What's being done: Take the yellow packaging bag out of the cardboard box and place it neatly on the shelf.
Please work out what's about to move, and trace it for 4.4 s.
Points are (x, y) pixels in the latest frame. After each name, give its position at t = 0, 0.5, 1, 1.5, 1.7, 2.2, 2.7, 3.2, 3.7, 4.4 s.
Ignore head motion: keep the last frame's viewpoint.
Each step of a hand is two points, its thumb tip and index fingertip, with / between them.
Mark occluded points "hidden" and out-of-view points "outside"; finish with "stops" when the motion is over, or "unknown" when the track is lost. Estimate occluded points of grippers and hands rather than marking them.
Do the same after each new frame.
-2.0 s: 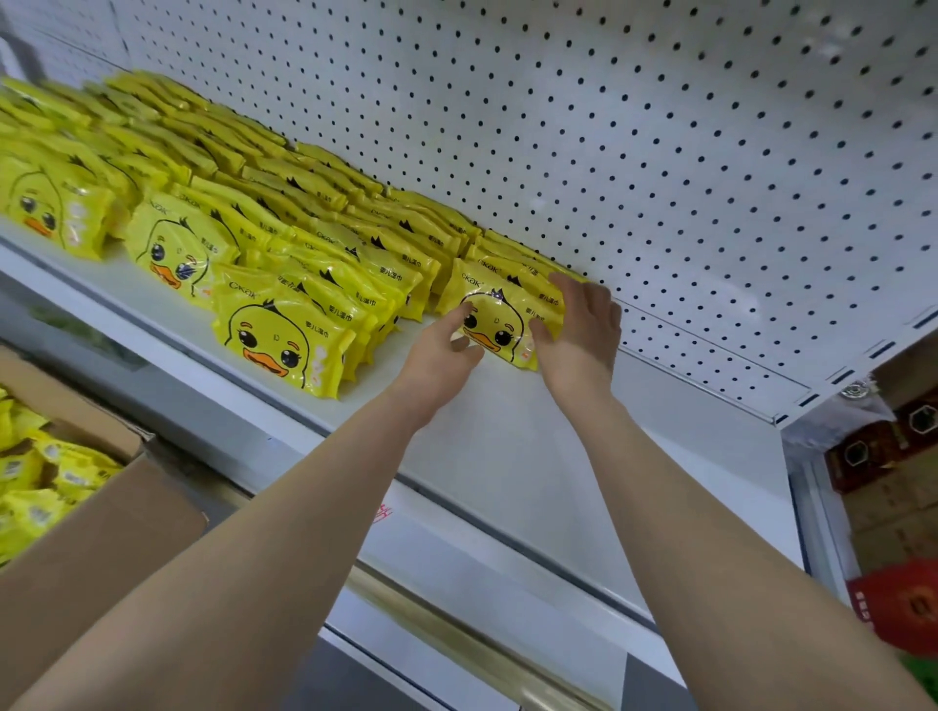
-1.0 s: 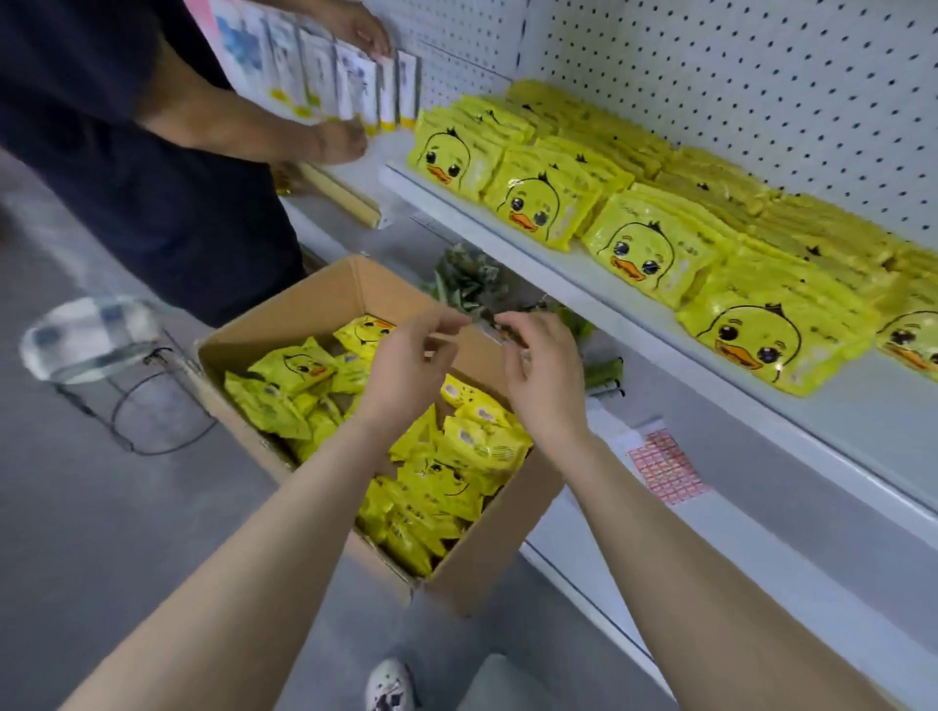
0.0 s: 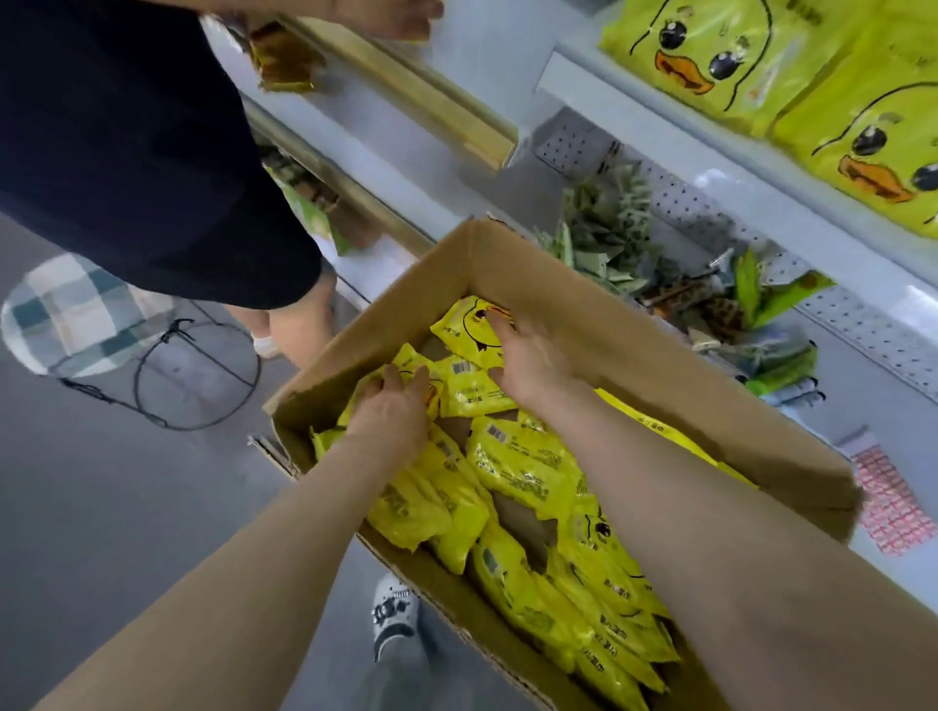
yellow duck packet: (473, 328) (528, 401) (523, 444) (543, 457) (543, 476) (586, 513) (847, 587) outside outside outside
yellow duck packet: hidden (455, 385) (466, 421) (491, 419) (487, 423) (501, 426) (658, 452) outside outside outside
left hand: (424, 413)/(419, 365) (449, 414)/(459, 376) (477, 427)/(456, 370) (479, 432)/(497, 352) (475, 431)/(497, 375) (499, 441)/(511, 400) (662, 526)/(714, 469) outside outside outside
right hand: (493, 372)/(492, 310) (584, 444)/(547, 408) (526, 453)/(549, 412) (550, 456)/(577, 384) (553, 469)/(547, 398) (610, 507)/(599, 476) (902, 626)/(925, 597) outside outside outside

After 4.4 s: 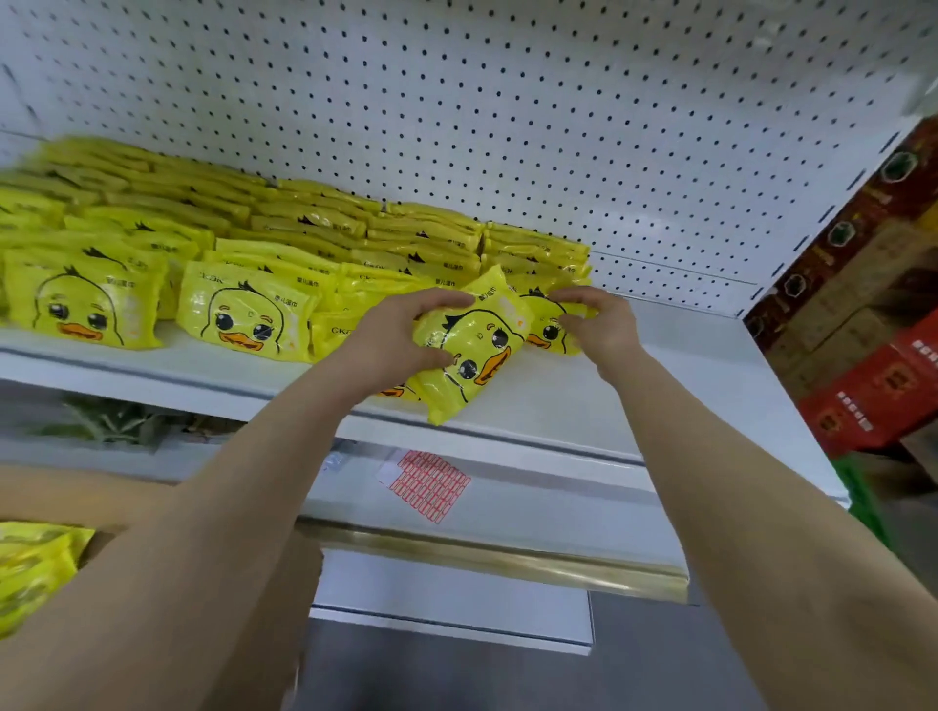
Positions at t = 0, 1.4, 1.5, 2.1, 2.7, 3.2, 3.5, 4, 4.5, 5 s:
yellow duck packet: (550, 323) (538, 286) (538, 286) (538, 286) (538, 286) hidden hidden hidden hidden hidden
yellow duck packet: (473, 346) (535, 327) (532, 323) (536, 327) (531, 321) stops
yellow duck packet: hidden hidden hidden hidden hidden hidden (132, 620) (174, 616) (62, 698) (104, 681)
yellow duck packet: hidden hidden hidden hidden hidden hidden (14, 692) (26, 705) outside outside
left hand: (455, 360)/(473, 297) (504, 362)/(522, 329) (504, 364)/(518, 323) (527, 352)/(526, 300) (282, 377)/(282, 311) (27, 563)/(35, 503) (9, 666)/(36, 609) (14, 677)/(47, 636) outside outside
right hand: (565, 322)/(552, 295) (583, 315)/(580, 309) (581, 313)/(578, 311) (601, 315)/(594, 285) (353, 360)/(345, 308) (111, 547)/(82, 498) (146, 617)/(121, 579) (163, 612)/(143, 602) (104, 698)/(69, 693) (98, 675)/(100, 627)

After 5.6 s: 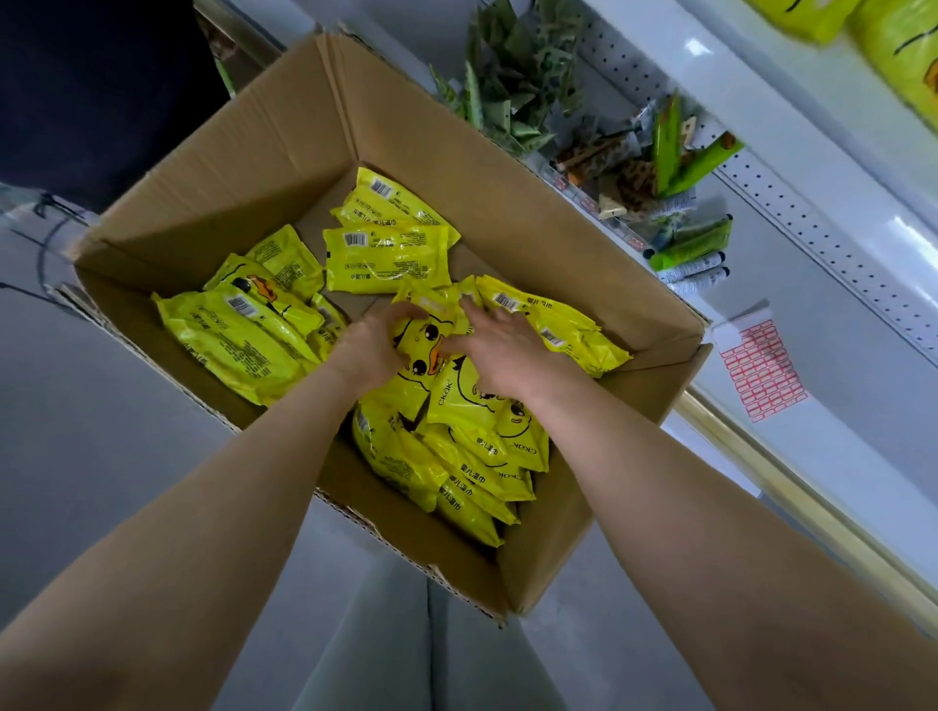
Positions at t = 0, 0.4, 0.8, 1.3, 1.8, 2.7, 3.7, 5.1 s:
yellow duck packet: (476, 393) (505, 400) (532, 366) (657, 401) outside outside outside outside
yellow duck packet: (413, 356) (422, 360) (441, 358) (548, 362) (804, 427) outside outside outside
left hand: (408, 359)/(424, 312) (411, 360)/(429, 324) (422, 366)/(439, 313) (532, 391)/(565, 331) (786, 469)/(902, 424) outside outside outside
right hand: (486, 374)/(438, 342) (508, 396)/(503, 355) (562, 365)/(545, 341) (663, 416)/(664, 389) outside outside outside outside

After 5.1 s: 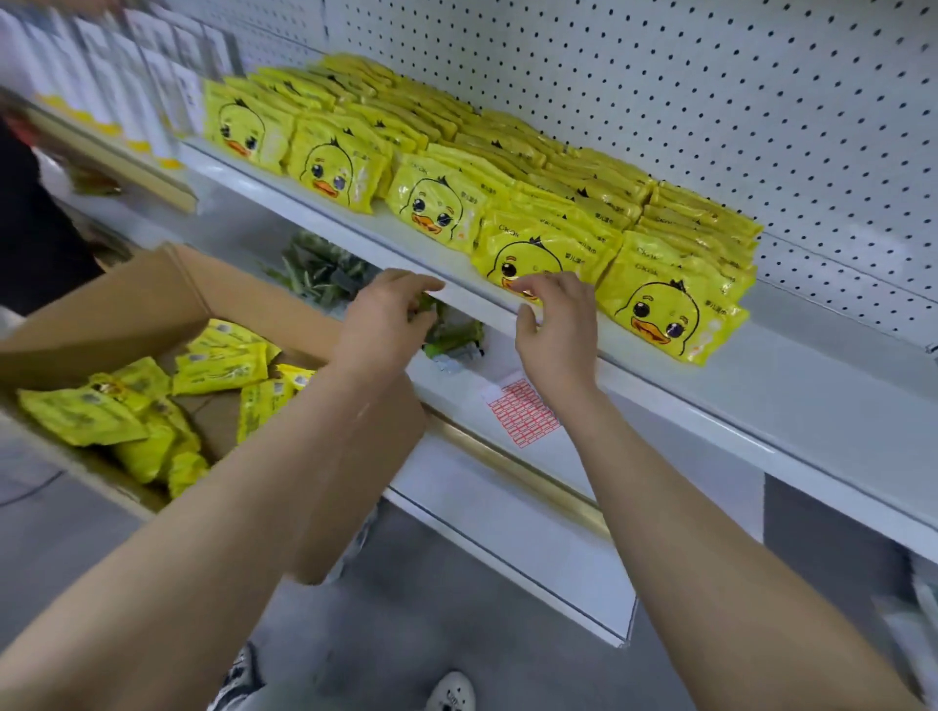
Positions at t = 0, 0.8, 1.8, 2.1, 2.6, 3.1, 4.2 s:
yellow duck packet: hidden (265, 362) (308, 378) (276, 391) (262, 418) (247, 421) (318, 371)
yellow duck packet: hidden (263, 389) (305, 401) (285, 421) (300, 410) (295, 408) (389, 371)
left hand: (426, 313)/(440, 283) (194, 376)/(215, 351) (262, 373)/(293, 371) (247, 411)/(264, 401) (257, 400)/(268, 389) (232, 414)/(248, 401) (286, 353)/(302, 341)
right hand: (531, 313)/(515, 290) (262, 396)/(275, 365) (323, 412)/(323, 391) (297, 442)/(283, 430) (287, 428)/(310, 402) (292, 424)/(310, 401) (396, 398)/(400, 360)

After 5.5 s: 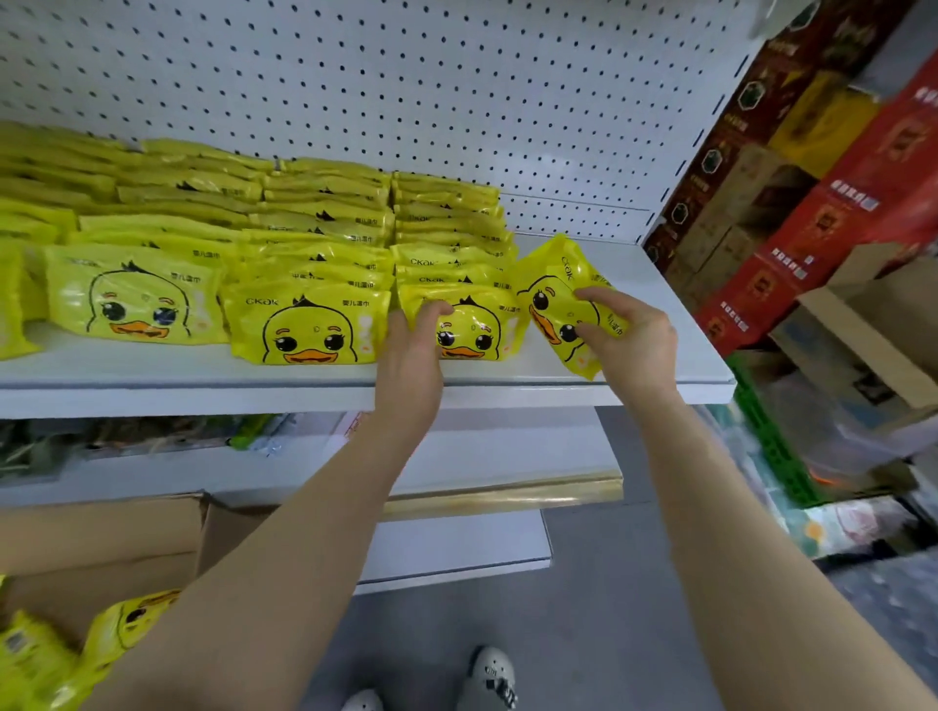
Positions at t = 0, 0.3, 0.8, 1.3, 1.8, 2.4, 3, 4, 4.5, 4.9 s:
yellow duck packet: (569, 305) (554, 259) (586, 244) (550, 240) (532, 224) (539, 222) (549, 220) stops
left hand: (426, 351)/(448, 307) (428, 345)/(447, 303) (572, 260)/(583, 222) (552, 271)/(543, 237) (541, 253)/(527, 221) (554, 251)/(537, 220) (513, 233)/(514, 188) outside outside outside
right hand: (580, 327)/(574, 292) (571, 279)/(568, 248) (604, 255)/(599, 225) (595, 243)/(567, 226) (571, 232)/(553, 207) (596, 229)/(572, 193) (552, 229)/(520, 193) (70, 588)/(5, 587) (21, 621)/outside outside

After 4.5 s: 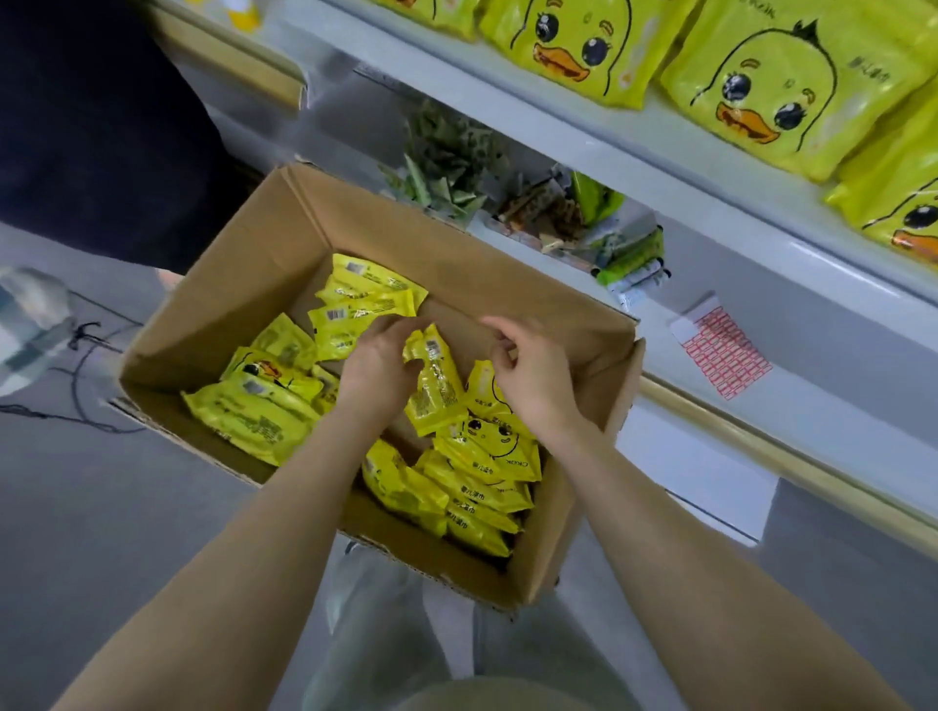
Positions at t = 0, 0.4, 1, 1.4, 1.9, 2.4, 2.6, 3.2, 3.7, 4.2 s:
yellow duck packet: (356, 325) (356, 325) (380, 317) (396, 344) (405, 354) (418, 346) (475, 330) outside outside outside
yellow duck packet: (432, 381) (407, 369) (416, 346) (445, 362) (445, 378) (485, 392) (595, 378) outside outside outside
left hand: (419, 364)/(425, 320) (366, 356)/(373, 299) (366, 345)/(385, 291) (391, 331)/(387, 326) (389, 364)/(395, 319) (402, 352)/(432, 307) (456, 338)/(490, 296) outside outside outside
right hand: (502, 351)/(479, 320) (435, 395)/(435, 344) (411, 381)/(439, 339) (439, 358)/(483, 358) (464, 365)/(486, 353) (534, 386)/(556, 356) (641, 404)/(678, 391) outside outside outside

